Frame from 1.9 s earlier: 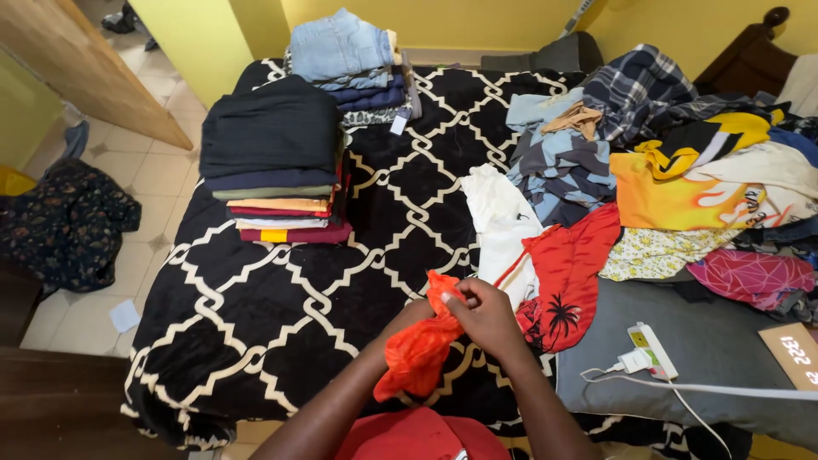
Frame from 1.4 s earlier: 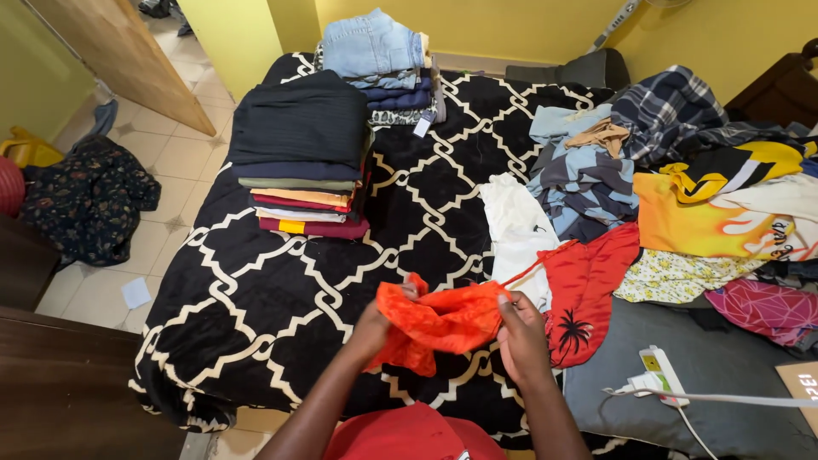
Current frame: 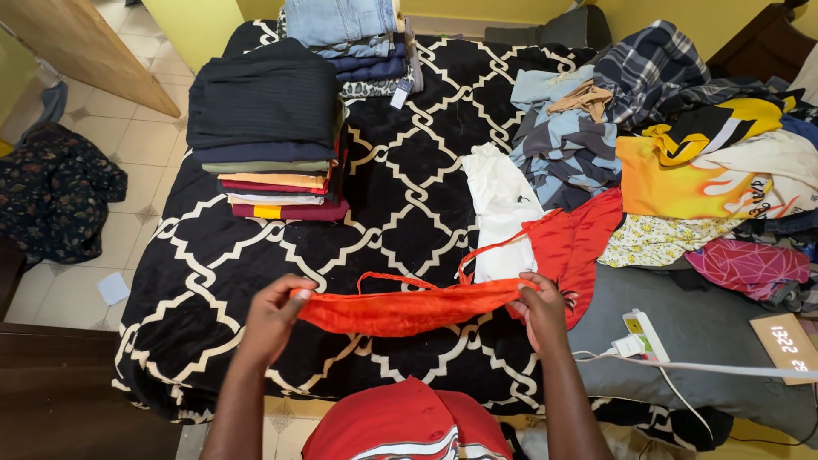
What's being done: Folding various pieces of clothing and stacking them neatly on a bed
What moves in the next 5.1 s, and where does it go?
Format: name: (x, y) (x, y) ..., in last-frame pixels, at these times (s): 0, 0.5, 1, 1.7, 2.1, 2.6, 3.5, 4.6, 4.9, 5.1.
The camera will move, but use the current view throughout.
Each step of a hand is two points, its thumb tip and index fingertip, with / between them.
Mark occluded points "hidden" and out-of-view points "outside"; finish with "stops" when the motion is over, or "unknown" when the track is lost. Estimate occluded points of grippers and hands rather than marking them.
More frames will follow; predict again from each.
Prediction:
orange patterned wrap skirt: (409, 310) (394, 305) (391, 315) (366, 309) (365, 306) (356, 306) (387, 304) (403, 289) (419, 266) (422, 242)
left hand: (311, 292)/(317, 282) (301, 314)/(296, 300) (286, 306)/(288, 300) (238, 294)/(246, 290) (231, 298)/(237, 290) (220, 306)/(230, 300) (248, 325)/(257, 316) (172, 287)/(190, 290) (255, 221)/(262, 211) (270, 177)/(279, 167)
right hand: (521, 288)/(523, 274) (508, 291)/(494, 285) (500, 289)/(493, 284) (481, 320)/(473, 316) (488, 310)/(479, 302) (481, 306)/(471, 301) (496, 284)/(496, 276) (638, 273)/(655, 280) (580, 217)/(593, 220) (579, 186)/(591, 185)

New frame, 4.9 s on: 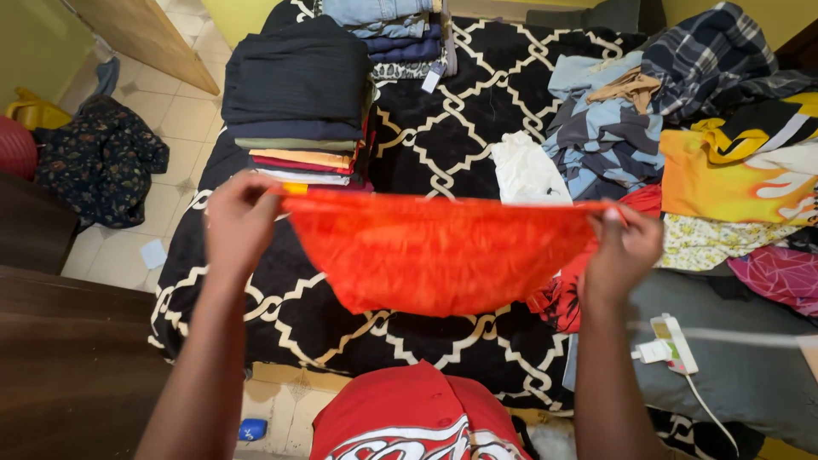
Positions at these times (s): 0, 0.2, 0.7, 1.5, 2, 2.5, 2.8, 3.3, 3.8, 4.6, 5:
orange patterned wrap skirt: (437, 250) (442, 226) (421, 209) (415, 289) (412, 292) (412, 289) (412, 281) (414, 282) (411, 262) (419, 254) (422, 262)
left hand: (279, 196)/(286, 186) (295, 153)/(304, 144) (295, 235)/(302, 230) (310, 355)/(316, 351) (297, 348)/(310, 344) (333, 260)/(336, 250) (354, 228)/(354, 211) (350, 225)/(346, 220) (336, 203)/(332, 201) (323, 197)/(318, 195) (425, 232)/(421, 233)
right hand: (610, 210)/(625, 214) (612, 177)/(626, 177) (564, 260)/(576, 267) (502, 376)/(502, 377) (507, 376)/(494, 375) (479, 262)/(474, 258) (480, 236)/(475, 226) (485, 239)/(486, 230) (494, 203)/(492, 200) (527, 198)/(531, 196) (435, 235)/(443, 225)

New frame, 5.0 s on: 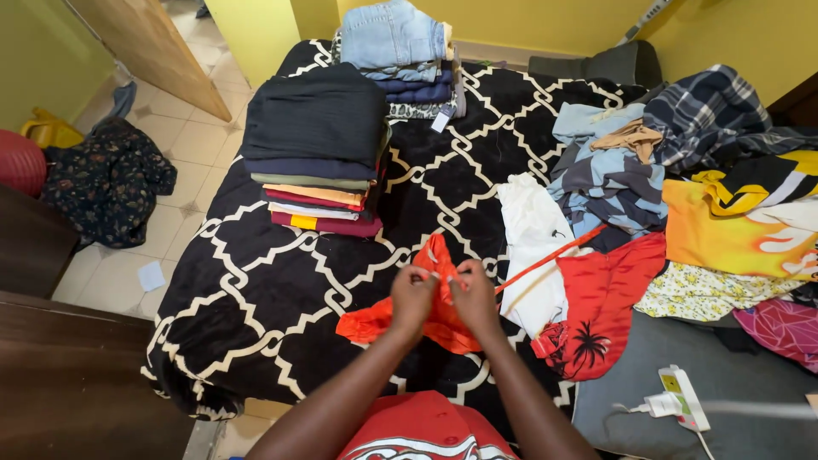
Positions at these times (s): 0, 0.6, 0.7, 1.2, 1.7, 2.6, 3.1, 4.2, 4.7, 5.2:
orange patterned wrap skirt: (435, 307) (436, 324) (433, 327) (420, 339) (456, 290) (462, 284) (455, 235) (417, 290) stops
left hand: (439, 277)/(435, 277) (426, 308)/(422, 286) (426, 304)/(422, 283) (426, 304)/(437, 314) (425, 236)/(423, 234) (407, 249)/(401, 237) (412, 194)/(412, 187) (356, 354)/(359, 354) (370, 365)/(371, 349) (424, 368)/(430, 335)
right hand: (449, 281)/(457, 270) (461, 325)/(453, 312) (464, 329)/(455, 320) (471, 334)/(462, 329) (523, 284)/(509, 275) (556, 261)/(541, 246) (526, 200)/(518, 191) (486, 352)/(482, 347) (519, 329)/(515, 324) (494, 326)/(482, 313)

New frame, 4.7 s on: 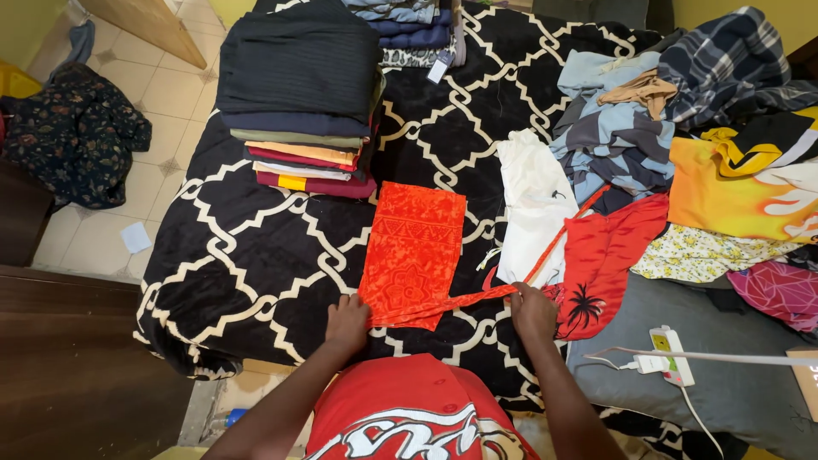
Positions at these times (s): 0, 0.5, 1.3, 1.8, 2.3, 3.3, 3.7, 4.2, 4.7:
orange patterned wrap skirt: (413, 256) (411, 257) (403, 257) (409, 255) (414, 253) (413, 253) (412, 257) (413, 257) (411, 298)
left hand: (365, 329)/(365, 314) (420, 332)/(425, 299) (423, 332)/(429, 312) (421, 331)/(430, 296) (402, 298)/(408, 287) (366, 307)/(361, 297) (366, 314)/(360, 307) (362, 321)/(359, 313) (358, 361)/(353, 353)
right hand: (515, 293)/(512, 287) (492, 292)/(480, 279) (425, 234)/(418, 215) (434, 281)/(429, 271) (435, 324)/(432, 313) (438, 331)/(438, 306) (431, 335)/(438, 302) (443, 327)/(437, 319) (445, 380)/(438, 372)

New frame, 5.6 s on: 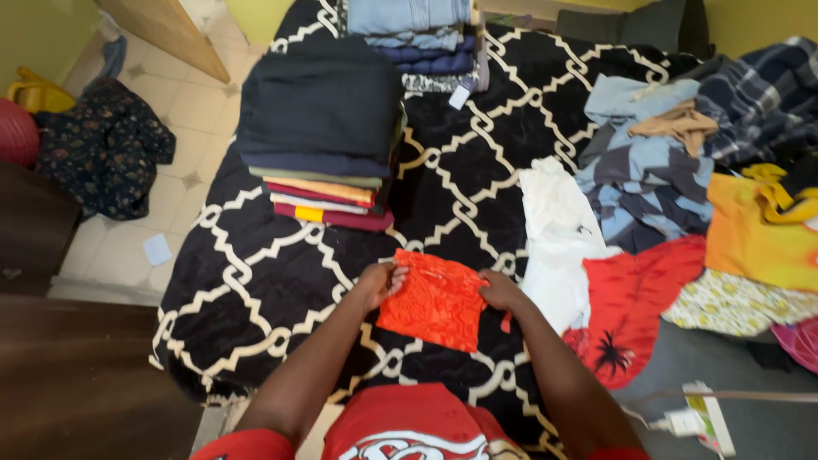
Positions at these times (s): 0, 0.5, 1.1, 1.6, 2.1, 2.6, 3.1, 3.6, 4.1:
orange patterned wrap skirt: (435, 300) (435, 295) (442, 285) (447, 204) (443, 203) (442, 203) (445, 214) (359, 283) (296, 301)
left hand: (395, 264)/(402, 265) (409, 276)/(390, 266) (410, 275)/(407, 253) (424, 237)/(419, 198) (399, 298)/(401, 293) (405, 233)/(394, 230) (408, 221)/(404, 227) (310, 285)/(307, 282) (236, 316)/(237, 311)
right hand: (478, 287)/(476, 278) (464, 288)/(481, 282) (467, 283)/(488, 272) (483, 238)/(503, 220) (486, 299)/(491, 295) (471, 206)/(497, 214) (473, 226)/(481, 221) (395, 291)/(407, 277) (357, 335)/(365, 301)

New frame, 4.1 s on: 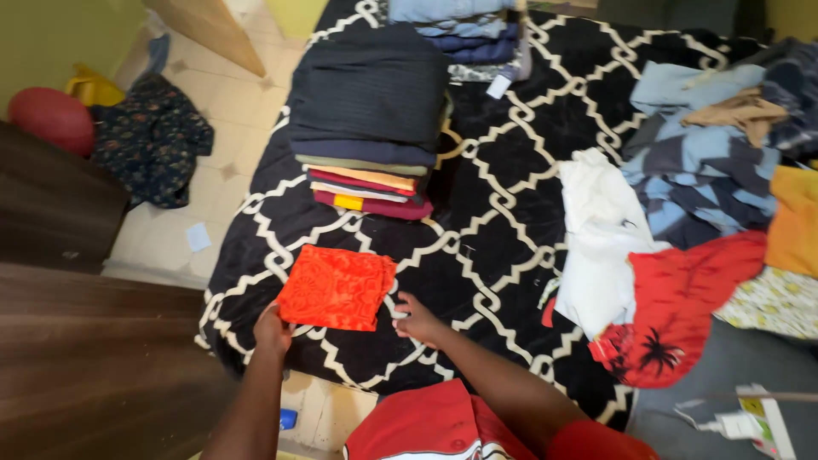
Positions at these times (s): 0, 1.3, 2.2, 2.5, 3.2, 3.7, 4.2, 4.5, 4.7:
red palm-tree print garment: (677, 300) (664, 298) (514, 324) (512, 339) (506, 356) (515, 316) (664, 329) (725, 348) (610, 278)
left hand: (278, 301)/(278, 297) (387, 303)/(391, 293) (539, 332)/(544, 280) (534, 359)/(555, 324) (516, 390)/(554, 371) (459, 332)/(467, 310) (518, 398)/(604, 381) (533, 417)/(672, 387) (540, 195)/(584, 185)
right hand: (394, 324)/(401, 292) (666, 324)/(688, 318) (553, 371)/(561, 325) (598, 326)/(596, 304) (571, 346)/(567, 306) (643, 338)/(629, 321) outside outside outside

